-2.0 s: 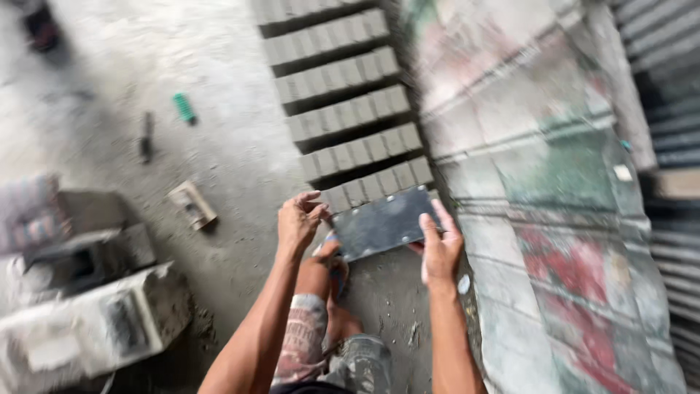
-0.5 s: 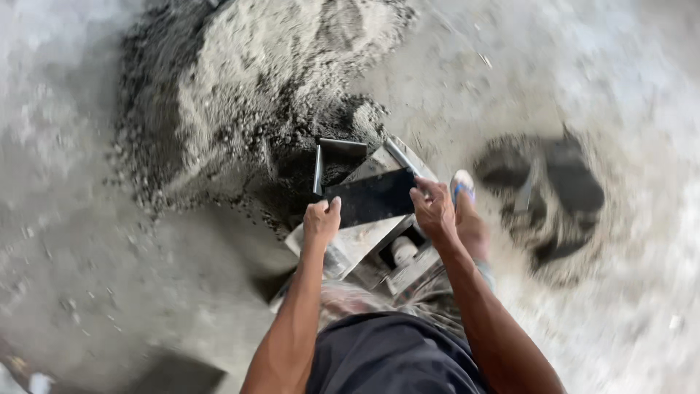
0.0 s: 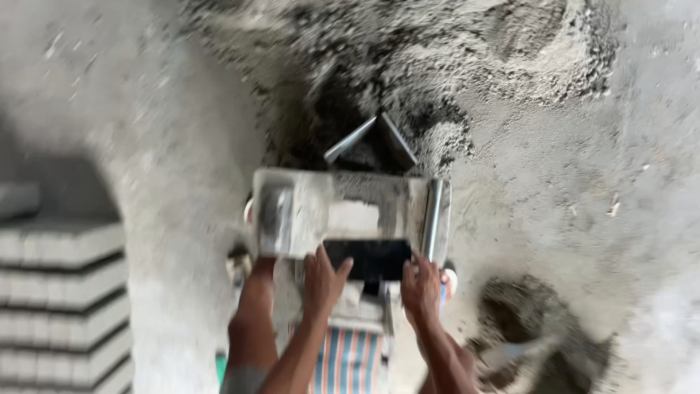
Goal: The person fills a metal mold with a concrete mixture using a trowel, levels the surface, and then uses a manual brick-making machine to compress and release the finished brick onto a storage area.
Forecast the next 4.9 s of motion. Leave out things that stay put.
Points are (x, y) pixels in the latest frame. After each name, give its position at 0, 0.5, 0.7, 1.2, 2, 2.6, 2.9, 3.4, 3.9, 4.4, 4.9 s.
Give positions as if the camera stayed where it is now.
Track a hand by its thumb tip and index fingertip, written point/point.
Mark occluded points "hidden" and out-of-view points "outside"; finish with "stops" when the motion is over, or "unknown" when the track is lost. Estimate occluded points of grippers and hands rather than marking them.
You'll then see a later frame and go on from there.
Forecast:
dark rectangular base plate: (367, 259) (378, 208) (379, 185) (381, 182) (357, 226) stops
metal brick mold with handles: (363, 293) (363, 293) (363, 293) (363, 293) (363, 293) (363, 293) (355, 279) (350, 298) (359, 222) stops
metal scoop plate: (350, 140) (350, 140) (350, 140) (350, 140) (350, 140) (350, 140) (350, 140) (350, 140) (350, 140) (350, 140) (360, 129)
left hand: (351, 264)/(321, 254) (373, 211)/(345, 197) (370, 193)/(346, 174) (366, 188)/(345, 178) (345, 238)/(324, 228) (307, 280)/(307, 272) (312, 263)/(307, 266) (289, 278)/(282, 270) (292, 218)/(293, 216) (294, 208)/(293, 205) (354, 149)/(346, 142)
right hand: (409, 270)/(413, 258) (406, 216)/(412, 206) (406, 193)/(414, 184) (407, 195)/(409, 194) (376, 236)/(389, 237) (387, 297)/(390, 292) (394, 284)/(403, 282) (415, 297)/(406, 304) (426, 220)/(416, 220) (422, 220)/(422, 221) (389, 146)/(394, 134)

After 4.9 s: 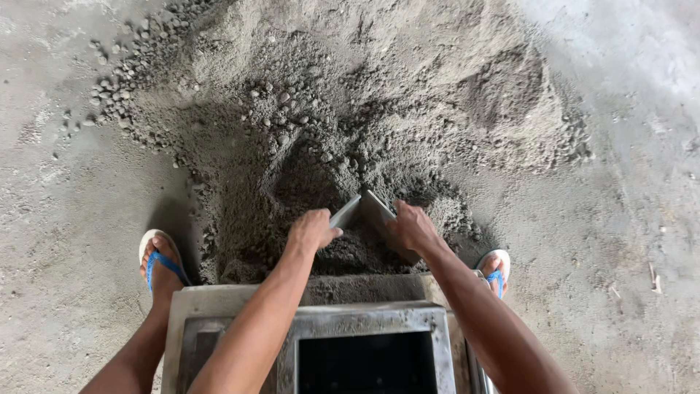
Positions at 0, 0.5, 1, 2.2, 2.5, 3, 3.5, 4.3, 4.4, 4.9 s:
metal scoop plate: (343, 214) (340, 188) (296, 229) (321, 246) (340, 260) (341, 283) (365, 312) (325, 306) (322, 328) (352, 336)
metal scoop plate: (383, 217) (384, 198) (393, 216) (444, 237) (448, 257) (401, 325) outside (367, 368) (388, 368) outside
left hand: (340, 241)/(327, 234) (324, 204)/(327, 204) (291, 235)/(288, 238) (310, 314)/(307, 279) (318, 334)/(315, 304) (327, 328)/(322, 317) (341, 351)/(361, 326) (313, 386)/(300, 352) outside/(301, 378) outside/(336, 354)
right hand: (390, 233)/(394, 217) (394, 212)/(397, 216) (391, 226)/(396, 242) (444, 294)/(430, 307) (467, 323)/(448, 350) outside/(417, 379) outside outside outside outside

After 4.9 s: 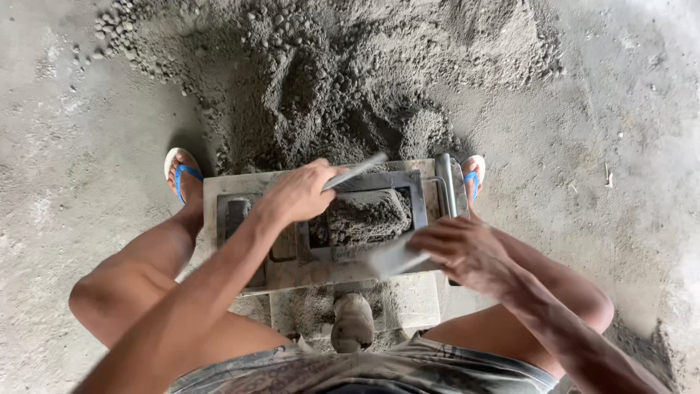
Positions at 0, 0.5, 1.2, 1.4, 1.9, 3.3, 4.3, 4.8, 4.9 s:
metal scoop plate: (348, 174) (321, 114) (308, 144) (315, 166) (331, 191) (331, 191) (258, 201) (335, 119) (339, 124)
metal scoop plate: (402, 256) (393, 162) (358, 172) (365, 177) (390, 184) (384, 187) (465, 203) (388, 118) (377, 127)
left hand: (328, 198)/(336, 181) (309, 147)/(309, 137) (306, 178)/(297, 170) (314, 210)/(305, 198) (342, 234)/(327, 213) (350, 239)/(329, 215) (253, 222)/(251, 211) (331, 121)/(322, 110) (346, 128)/(317, 119)
right hand: (428, 259)/(408, 256) (422, 159)/(415, 153) (380, 165)/(369, 157) (398, 188)/(379, 181) (418, 235)/(403, 214) (423, 229)/(412, 208) (459, 226)/(463, 238) (398, 116)/(404, 117) (383, 135)/(399, 127)

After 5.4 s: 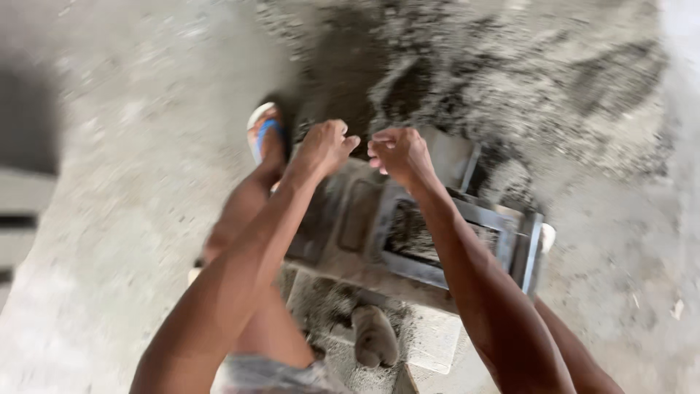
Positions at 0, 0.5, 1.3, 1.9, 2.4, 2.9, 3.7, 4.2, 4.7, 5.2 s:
wooden press board with block handle: hidden (181, 295) (163, 258) (410, 202) (505, 254) (501, 245) (478, 243) (465, 239) stops
steel pipe: (532, 254) (532, 254) (532, 254) (532, 254) (532, 254) (552, 284) (526, 320) (521, 324) (526, 324) (541, 316)
left hand: (355, 144)/(345, 135) (166, 255)/(167, 246) (180, 259)/(165, 240) (447, 224)/(430, 180) (518, 286)/(514, 245) (507, 278)/(514, 243) (437, 267)/(450, 201) (419, 262)/(440, 206) (418, 264)/(436, 208) (417, 269)/(434, 209)
right hand: (378, 152)/(378, 144) (161, 242)/(164, 237) (149, 218)/(165, 220) (491, 204)/(477, 227) (546, 264)/(556, 267) (526, 276)/(540, 283) (497, 276)/(484, 291) (499, 276)/(477, 293) (506, 269)/(483, 290) (517, 266)/(494, 288)

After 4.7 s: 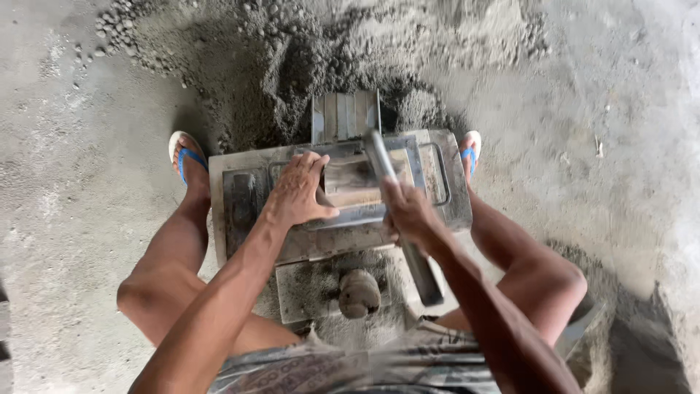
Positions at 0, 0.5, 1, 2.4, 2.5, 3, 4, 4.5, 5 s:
wooden press board with block handle: (355, 178) (354, 179) (357, 177) (354, 174) (354, 179) (355, 180) (356, 180) (372, 177) (361, 176)
steel pipe: (401, 217) (398, 206) (398, 205) (399, 216) (402, 204) (403, 203) (388, 209) (450, 203) (434, 188)
left hand: (335, 218)/(326, 166) (338, 223)/(326, 167) (341, 217)/(329, 164) (338, 217)/(325, 166) (337, 217)/(325, 168) (338, 219)/(327, 168) (340, 219)/(327, 165) (381, 203)/(371, 166) (379, 194)/(364, 165)
right hand: (387, 184)/(385, 211) (387, 177)/(387, 204) (387, 193)/(388, 206) (392, 189)/(384, 215) (395, 179)/(390, 204) (397, 191)/(400, 207) (379, 201)/(379, 215) (450, 175)/(451, 185) (413, 190)/(391, 160)

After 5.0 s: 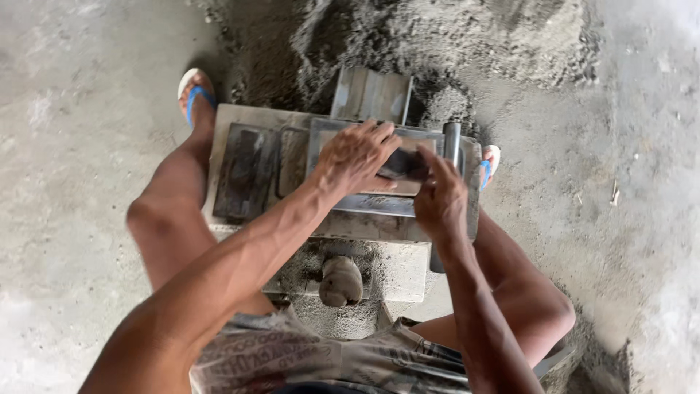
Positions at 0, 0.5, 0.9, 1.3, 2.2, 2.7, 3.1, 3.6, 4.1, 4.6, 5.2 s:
wooden press board with block handle: (383, 162) outside (89, 316) (102, 330) hidden hidden hidden hidden hidden hidden hidden
flat metal trowel: (546, 369) (546, 369) (546, 369) (546, 369) (546, 369) (546, 369) (546, 369) (546, 369) (591, 380) (520, 370) (630, 366)
left hand: (396, 186)/(388, 151) (76, 193)/(13, 171) (131, 307)/(104, 293) (137, 277)/(107, 262) (384, 180)/(398, 152) (388, 153)/(374, 117) (448, 181)/(435, 142) (650, 345)/(648, 324) (647, 384)/(621, 362) (644, 388)/(622, 368) (678, 345)/(657, 327)
right hand: (435, 190)/(421, 153) (77, 168)/(6, 147) (120, 293)/(96, 284) (70, 275)/(32, 265) (422, 158)/(435, 136) (397, 138)/(423, 114) (484, 174)/(497, 152) (621, 365)/(636, 367) (577, 386)/(572, 381) (521, 362)/(509, 365) (611, 366)/(611, 372)

